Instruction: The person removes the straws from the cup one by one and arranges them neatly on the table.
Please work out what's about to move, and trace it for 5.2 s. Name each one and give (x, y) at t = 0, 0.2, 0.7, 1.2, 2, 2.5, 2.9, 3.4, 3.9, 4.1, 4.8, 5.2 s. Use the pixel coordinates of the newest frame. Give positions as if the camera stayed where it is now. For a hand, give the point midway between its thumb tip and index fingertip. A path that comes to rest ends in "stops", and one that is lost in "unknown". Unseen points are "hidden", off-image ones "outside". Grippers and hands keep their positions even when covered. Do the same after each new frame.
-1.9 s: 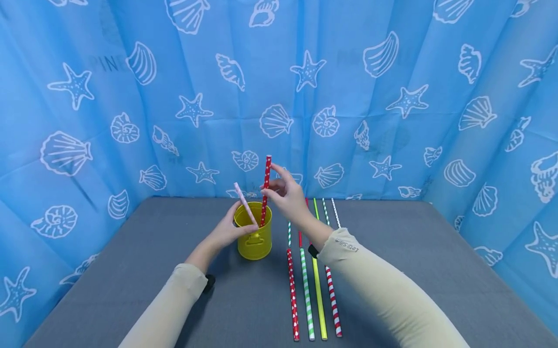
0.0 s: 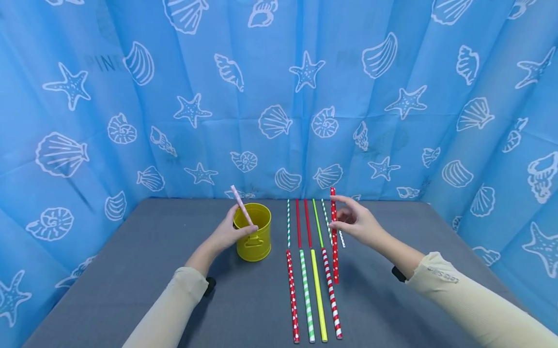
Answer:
red straw with white stars: (335, 237) (338, 243) (346, 266) (348, 281) (346, 293) (347, 296) (349, 306) stops
pale pink straw: (245, 211) (245, 211) (245, 211) (245, 211) (245, 211) (245, 211) (245, 211) (245, 211) (245, 211) (243, 212) (256, 201) (285, 181)
right hand: (335, 212) (338, 219) (342, 239) (342, 252) (336, 268) (340, 263) (332, 231) (289, 203) (250, 204) (246, 205) (258, 183) (297, 158)

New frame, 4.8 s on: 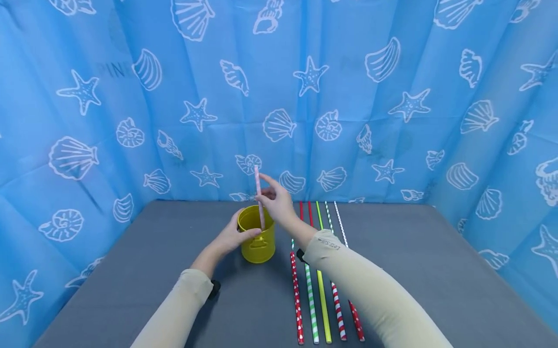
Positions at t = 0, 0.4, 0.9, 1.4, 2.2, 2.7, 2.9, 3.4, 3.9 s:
pale pink straw: (261, 203) (289, 183) (318, 198) (339, 220) (359, 249) (363, 273) (364, 280) (365, 292) (362, 293)
right hand: (263, 185) (301, 160) (324, 175) (342, 195) (360, 222) (360, 246) (360, 252) (358, 265) (354, 270)

